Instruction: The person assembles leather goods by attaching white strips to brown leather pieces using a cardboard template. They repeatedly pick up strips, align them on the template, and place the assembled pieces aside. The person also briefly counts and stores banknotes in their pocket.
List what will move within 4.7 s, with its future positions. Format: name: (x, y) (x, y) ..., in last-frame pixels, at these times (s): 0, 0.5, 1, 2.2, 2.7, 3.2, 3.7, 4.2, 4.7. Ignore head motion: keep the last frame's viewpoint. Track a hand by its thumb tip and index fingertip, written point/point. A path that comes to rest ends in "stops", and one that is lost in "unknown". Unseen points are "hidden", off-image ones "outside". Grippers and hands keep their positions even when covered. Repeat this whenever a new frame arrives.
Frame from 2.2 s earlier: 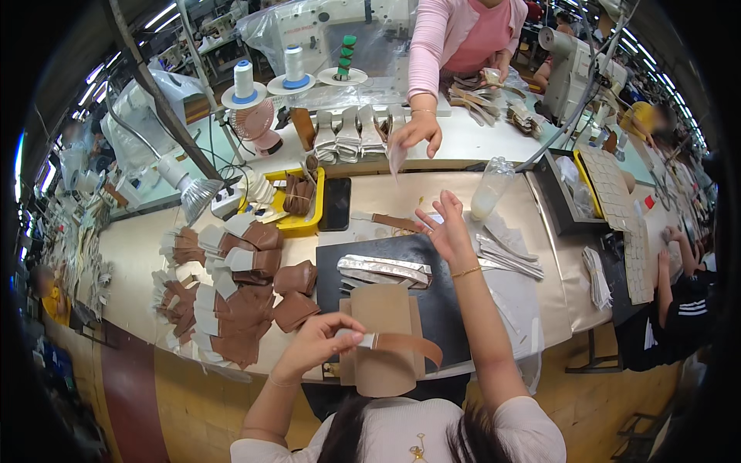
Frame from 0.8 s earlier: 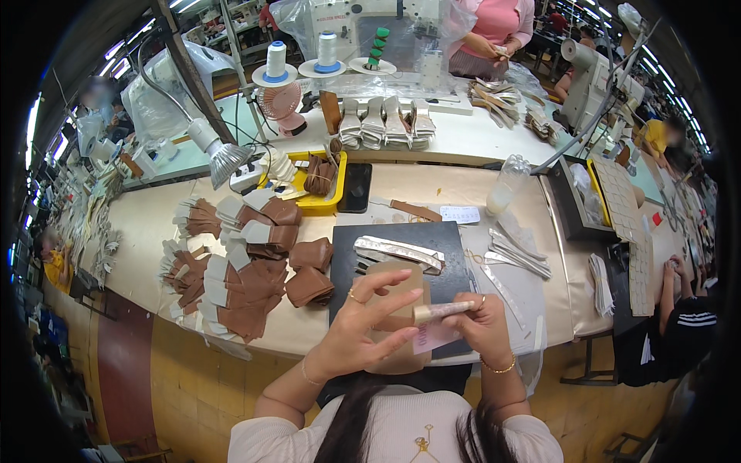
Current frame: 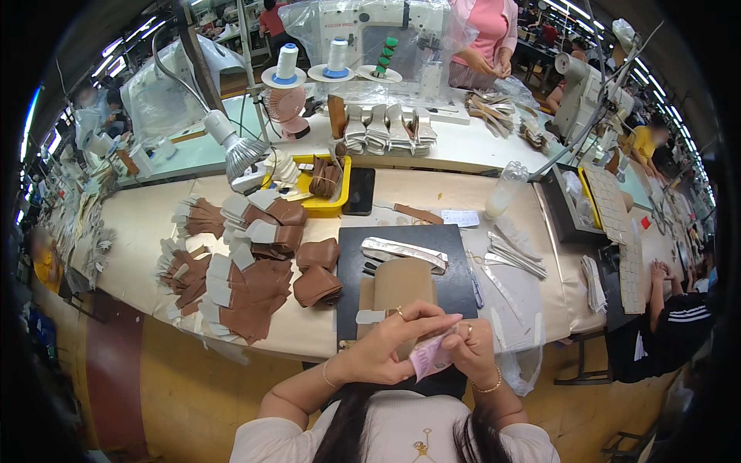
pink banknote: (430, 354) (380, 317) (491, 428) (476, 406) (474, 401) (497, 395) (439, 252) (440, 231) (430, 235)
bunch of green and pink banknotes: hidden hidden hidden hidden (469, 424) (526, 324) (491, 302) (486, 276) (475, 274)
left hand: (430, 358)/(454, 318) (417, 338)/(428, 337) (474, 440)/(480, 433) (460, 398)/(463, 395) (463, 400)/(468, 392) (489, 396)/(500, 395) (465, 277)/(470, 246) (464, 249)/(466, 230) (451, 249)/(460, 236)
right hand: (437, 339)/(445, 348) (447, 386)/(458, 388) (449, 414)/(451, 410) (455, 403)/(454, 400) (470, 428)/(471, 420) (549, 305)/(535, 308) (506, 264)/(477, 269) (491, 239)/(475, 250) (486, 236)/(475, 257)

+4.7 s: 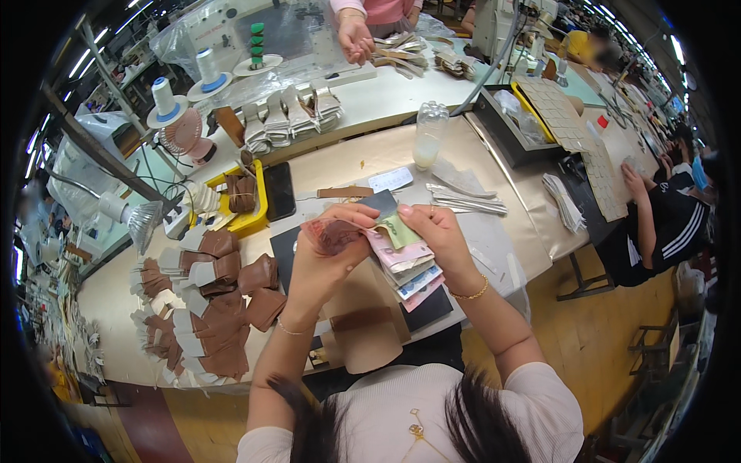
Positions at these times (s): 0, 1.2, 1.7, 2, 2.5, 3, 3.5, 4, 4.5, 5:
pink banknote: (333, 235) (307, 198) (287, 210) (271, 215) (265, 208) (264, 203) (329, 217) (331, 220) (339, 241) (360, 279)
bunch of green and pink banknotes: (404, 257) (371, 220) (361, 223) (345, 227) (337, 218) (355, 197) (341, 198) (336, 221) (338, 236) (349, 242)
folded wad of brown and blue banknotes: hidden (410, 186) (398, 55) (393, 47) hidden hidden hidden hidden hidden hidden
left hand: (366, 240)/(370, 223) (353, 205)/(339, 184) (335, 218)/(321, 198) (319, 219)/(304, 199) (311, 212)/(298, 196) (282, 195)/(292, 192) (327, 206)/(305, 181) (333, 199)/(324, 173) (321, 216)/(322, 193) (315, 215)/(328, 197)
right hand: (406, 207)/(402, 235) (407, 188)/(404, 178) (393, 63)/(406, 61) (382, 60)/(402, 53) (379, 28)/(359, 48) (356, 178)/(341, 173) (347, 209)/(321, 188) (356, 214)/(333, 177) (353, 213)/(341, 187) (372, 201)/(356, 202)

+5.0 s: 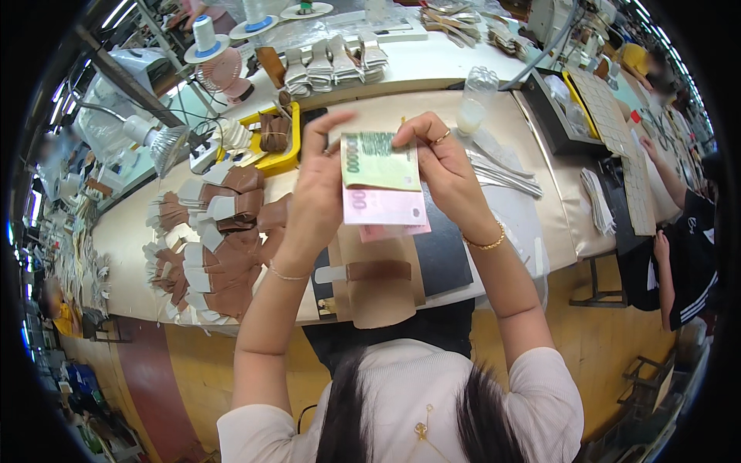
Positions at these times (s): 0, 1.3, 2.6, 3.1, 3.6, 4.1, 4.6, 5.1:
bunch of green and pink banknotes: (382, 182) (493, 341) (453, 366) hidden hidden hidden hidden hidden
left hand: (351, 147)/(367, 132) (472, 351)/(467, 339) (446, 367)/(441, 363) (471, 371)/(460, 367) (454, 372)/(454, 365) (465, 378)/(463, 373) (459, 372)/(457, 370) (455, 369)/(450, 359)
right hand: (412, 144)/(396, 141) (494, 354)/(498, 344) (452, 378)/(451, 369) (454, 363)/(458, 366) (456, 380)/(459, 378) (458, 366)/(462, 359) (458, 376)/(461, 372) (462, 373)/(457, 358)

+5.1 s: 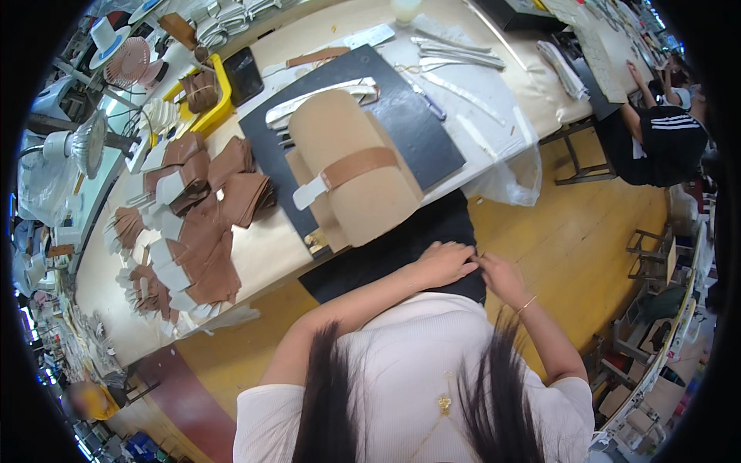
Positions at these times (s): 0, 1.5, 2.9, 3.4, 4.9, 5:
brown leather strip with grey tab: (350, 167) (371, 173) (372, 174) (372, 179) (356, 209) (355, 202)
white backing strip: (465, 96) (401, 150) (378, 178) (377, 180) (360, 207) (359, 204)
left hand: (476, 267)/(466, 260) (324, 188)/(331, 180) (329, 196)/(331, 186) (328, 199)/(326, 187) (312, 216)/(291, 205) (307, 218)/(285, 204)
right hand: (483, 271)/(473, 257) (406, 132)/(406, 131) (374, 169)/(382, 163) (368, 165)/(379, 161) (385, 174)/(401, 178) (389, 173)/(399, 178)

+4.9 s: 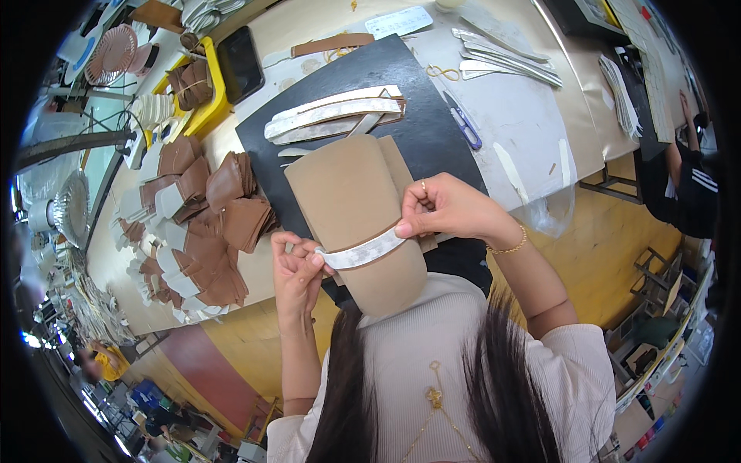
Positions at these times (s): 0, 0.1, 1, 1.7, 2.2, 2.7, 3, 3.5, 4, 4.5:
brown leather strip with grey tab: (364, 248) (363, 242) (361, 245) (363, 236) (375, 239) (337, 104) stops
white backing strip: (367, 251) (367, 248) (365, 251) (367, 238) (375, 244) (336, 100) stops
brown leather strip with grey tab: (326, 44) (326, 44) (326, 44) (326, 44) (326, 44) (326, 44) (326, 44) (323, 44) (386, 200) (387, 236)
white backing strip: (504, 36) (504, 36) (504, 36) (504, 36) (504, 36) (486, 23) (491, 27) (527, 20) (538, 74) (369, 267)
left hand: (317, 255)/(295, 237) (311, 259)/(289, 237) (320, 257)/(297, 230) (319, 258)/(291, 243) (315, 260)/(305, 238) (277, 137)/(278, 127) (268, 111)/(260, 104) (272, 53)/(273, 51) (294, 216)/(301, 188) (313, 249)/(336, 239)
right hand: (398, 231)/(415, 228) (402, 226)/(414, 225) (411, 227)/(408, 223) (369, 303)/(338, 254) (456, 199)/(444, 161) (496, 42)/(496, 34) (503, 33)/(500, 28) (533, 24)/(523, 16) (544, 77)/(533, 73) (386, 252)/(398, 251)

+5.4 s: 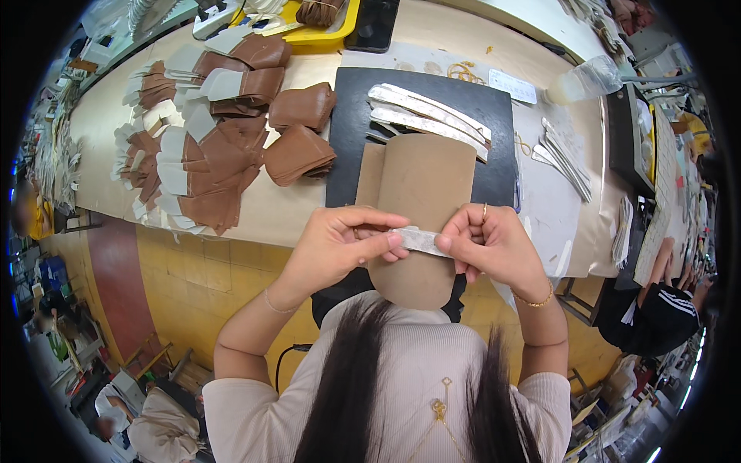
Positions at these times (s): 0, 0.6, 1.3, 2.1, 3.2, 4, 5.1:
brown leather strip with grey tab: (426, 238) (435, 240) (416, 244) (394, 236) (404, 221) (411, 226) (408, 114)
white backing strip: (431, 242) (440, 244) (429, 239) (409, 240) (418, 227) (410, 230) (404, 114)
left hand: (392, 240)/(400, 224) (383, 235)/(390, 220) (365, 230)/(366, 204) (350, 223)/(345, 198) (351, 224)/(339, 194) (361, 220)/(360, 192) (207, 162)/(213, 157)
right hand: (440, 240)/(449, 247) (449, 242)/(457, 249) (450, 250)/(464, 248) (452, 237)/(450, 245) (395, 283)/(410, 224) (475, 249)/(474, 214) (565, 151)/(569, 151)

